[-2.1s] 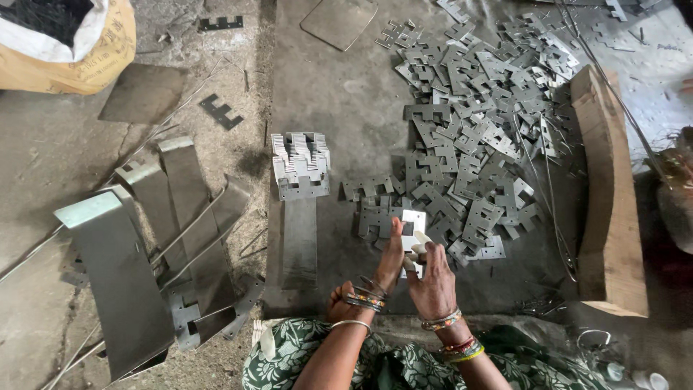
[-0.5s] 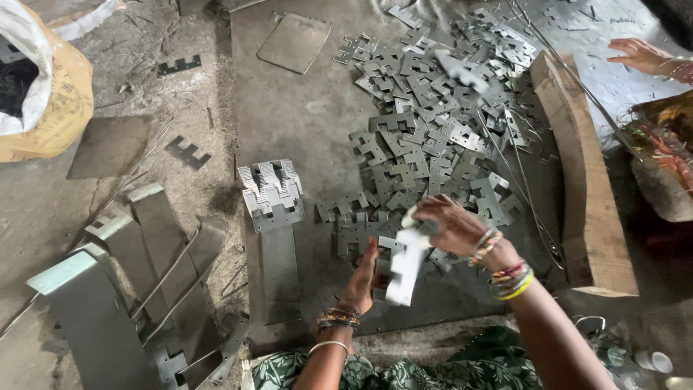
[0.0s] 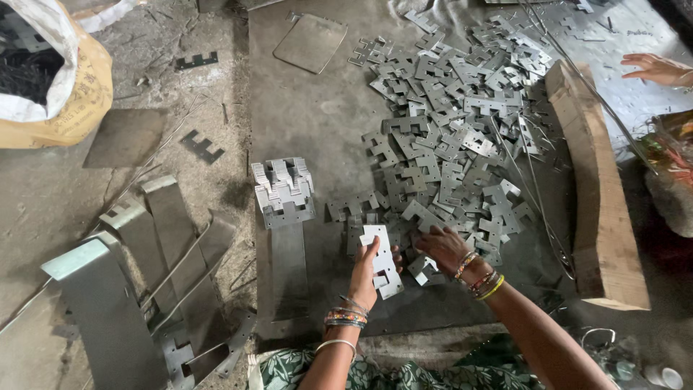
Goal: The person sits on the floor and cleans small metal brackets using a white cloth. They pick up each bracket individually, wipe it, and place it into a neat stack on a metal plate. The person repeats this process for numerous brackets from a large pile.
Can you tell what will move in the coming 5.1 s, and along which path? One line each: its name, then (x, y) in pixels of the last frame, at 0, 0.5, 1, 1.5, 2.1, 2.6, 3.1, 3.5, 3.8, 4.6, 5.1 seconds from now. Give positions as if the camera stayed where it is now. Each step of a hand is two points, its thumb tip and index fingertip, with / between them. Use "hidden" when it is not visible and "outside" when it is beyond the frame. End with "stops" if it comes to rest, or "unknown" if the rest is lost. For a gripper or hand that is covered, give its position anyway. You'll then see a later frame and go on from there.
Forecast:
bunch of E-shaped metal brackets: (381, 261) (380, 260) (377, 262) (380, 251) (370, 254) (357, 249) (362, 254) (353, 251) (364, 254) (346, 249) (335, 243)
left hand: (376, 240)/(382, 243) (377, 240)/(382, 242) (376, 240)/(375, 236) (374, 239)/(386, 238) (347, 233)/(367, 230) (341, 229)/(357, 224) (333, 226)/(370, 231) (324, 229)/(356, 230) (330, 230)/(362, 227) (310, 235)/(326, 228) (301, 229)/(323, 222)
right hand: (431, 251)/(410, 242) (431, 255)/(415, 247) (433, 240)/(420, 233) (418, 222)/(417, 198) (391, 240)/(387, 219) (396, 216)/(391, 207) (409, 242)/(389, 225) (415, 221)/(407, 214) (381, 232)/(375, 209) (366, 208)/(362, 181) (352, 190)/(345, 186)

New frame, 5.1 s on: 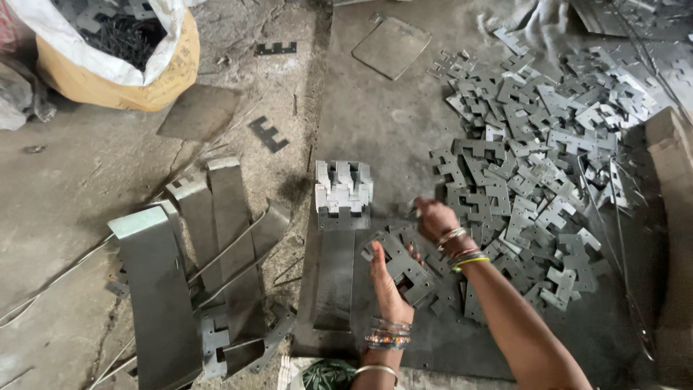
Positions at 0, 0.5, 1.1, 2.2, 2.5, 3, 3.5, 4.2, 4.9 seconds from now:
bunch of E-shaped metal brackets: (403, 266) (424, 281) (433, 283) (424, 259) (414, 266) (396, 260) (406, 266) (408, 271) (439, 291)
left hand: (372, 245)/(392, 240) (389, 249)/(437, 257) (417, 254)/(424, 246) (424, 258)/(422, 254) (416, 254)/(414, 249) (389, 247)/(376, 240) (382, 243)/(391, 239) (396, 245)/(398, 243) (413, 256)/(448, 268)
right hand: (420, 209)/(411, 203) (450, 240)/(430, 224) (431, 255)/(432, 224) (442, 272)/(464, 249) (453, 257)/(477, 232) (429, 288)/(433, 268) (466, 253)/(458, 242) (423, 254)/(424, 249) (468, 296)/(486, 287)

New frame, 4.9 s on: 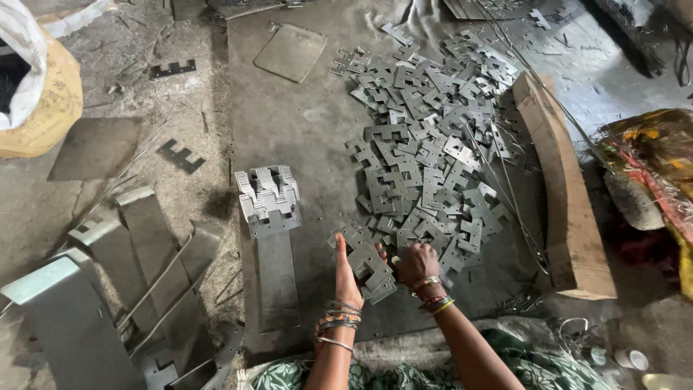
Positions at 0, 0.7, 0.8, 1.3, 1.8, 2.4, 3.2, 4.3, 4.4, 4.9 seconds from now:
bunch of E-shaped metal brackets: (366, 263) (379, 270) (380, 269) (382, 268) (388, 267) (384, 266) (386, 270) (387, 272) (384, 271) (379, 270)
left hand: (336, 237)/(371, 242) (353, 240)/(386, 250) (363, 238)/(387, 248) (383, 249)/(385, 248) (375, 247)/(377, 247) (383, 244)/(390, 246) (374, 247)/(378, 243) (382, 255)/(392, 250) (379, 253)/(389, 249) (378, 251)/(381, 247)
right hand: (396, 262)/(410, 251) (462, 239)/(476, 226) (470, 238)/(491, 229) (465, 257)/(466, 264) (427, 262)/(419, 251) (447, 229)/(468, 228) (439, 255)/(449, 236) (430, 255)/(441, 232) (429, 253)/(440, 230) (437, 235)/(435, 227)

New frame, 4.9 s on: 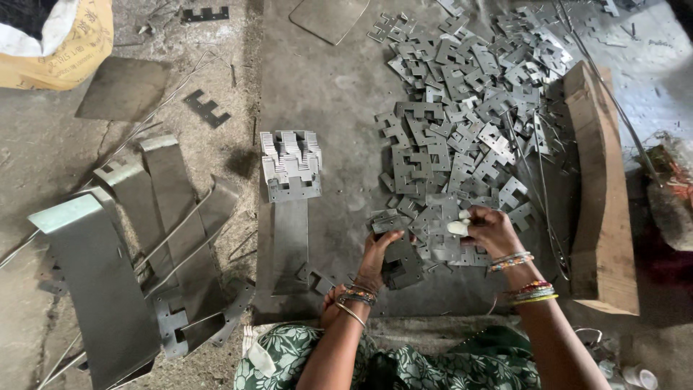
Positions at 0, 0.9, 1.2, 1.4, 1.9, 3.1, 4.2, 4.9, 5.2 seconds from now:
bunch of E-shaped metal brackets: (397, 251) (395, 250) (396, 249) (396, 251) (397, 251) (380, 235) (406, 282) (401, 260) (398, 263)
left hand: (399, 232)/(402, 228) (391, 221)/(407, 230) (396, 225)/(404, 225) (396, 226)/(403, 226) (398, 224)/(410, 233) (382, 225)/(383, 220) (397, 303)/(392, 272) (367, 220)/(390, 227) (395, 237)/(377, 235)
right hand: (462, 224)/(461, 215) (445, 268)/(437, 240) (449, 272)/(448, 252) (460, 259)/(457, 240) (467, 251)/(456, 221) (360, 301)/(343, 286) (405, 296)/(412, 261) (399, 277)/(426, 243) (397, 280)/(408, 254)

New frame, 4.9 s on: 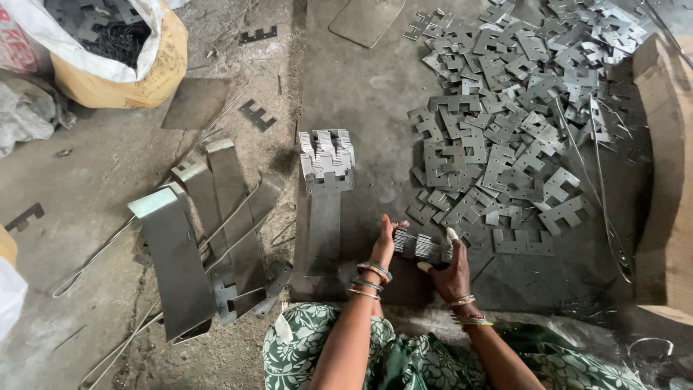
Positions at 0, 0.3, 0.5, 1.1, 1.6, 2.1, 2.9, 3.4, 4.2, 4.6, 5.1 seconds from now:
bunch of E-shaped metal brackets: (422, 247) (420, 250) (402, 250) (311, 222) (307, 160) (313, 155) (320, 160) hidden hidden hidden hidden
upright stack of E-shaped brackets: (327, 160) (327, 160) (327, 160) (327, 160) (319, 146) (318, 145) (325, 150) (322, 156) stops
left hand: (387, 207)/(412, 215) (414, 223)/(400, 223) (406, 263)/(395, 238) (333, 283)/(331, 277) (328, 277)/(325, 271) (273, 123)/(281, 123) (300, 140)/(295, 138) (350, 158)/(353, 152) (447, 228)/(447, 231) (454, 233)/(453, 236) (454, 239)/(451, 244)
right hand: (421, 263)/(449, 232) (420, 267)/(431, 242) (419, 264)/(417, 239) (328, 235)/(319, 206) (320, 176)/(305, 143) (314, 164)/(338, 123) (314, 175)/(334, 130) (430, 214)/(435, 181) (551, 194)/(549, 162) (540, 238)/(540, 209) (503, 264)/(503, 240)

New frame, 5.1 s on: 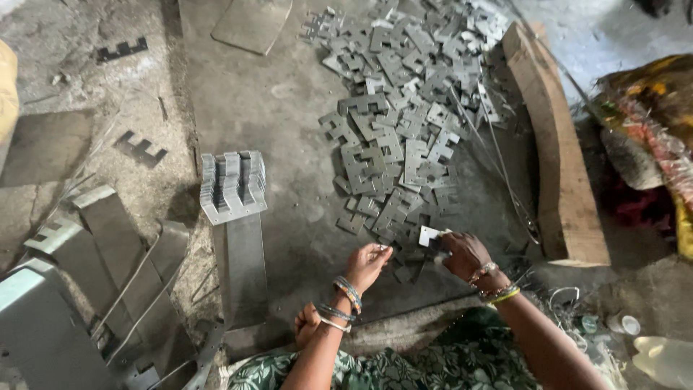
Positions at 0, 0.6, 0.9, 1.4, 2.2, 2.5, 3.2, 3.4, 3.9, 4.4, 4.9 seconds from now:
bunch of E-shaped metal brackets: (433, 238) (435, 227) (411, 257) (373, 242) (360, 238) (361, 238) (352, 233) (361, 233) (361, 239) (366, 238) (370, 242)
left hand: (391, 247)/(389, 252) (392, 249)/(390, 252) (381, 236)/(398, 253) (376, 238)/(383, 239) (367, 234)/(371, 230) (363, 226)/(370, 229) (355, 224)/(359, 223) (361, 228)/(365, 227) (347, 224)/(360, 224) (369, 234)/(372, 230) (363, 228)/(376, 231)
right hand: (441, 261)/(436, 237) (455, 231)/(450, 219) (436, 244)/(413, 239) (410, 226)/(385, 206) (424, 241)/(407, 215) (422, 237)/(409, 225) (392, 226)/(393, 209) (402, 217)/(395, 196) (407, 226)/(395, 209) (414, 220)/(413, 195) (430, 265)/(431, 240)

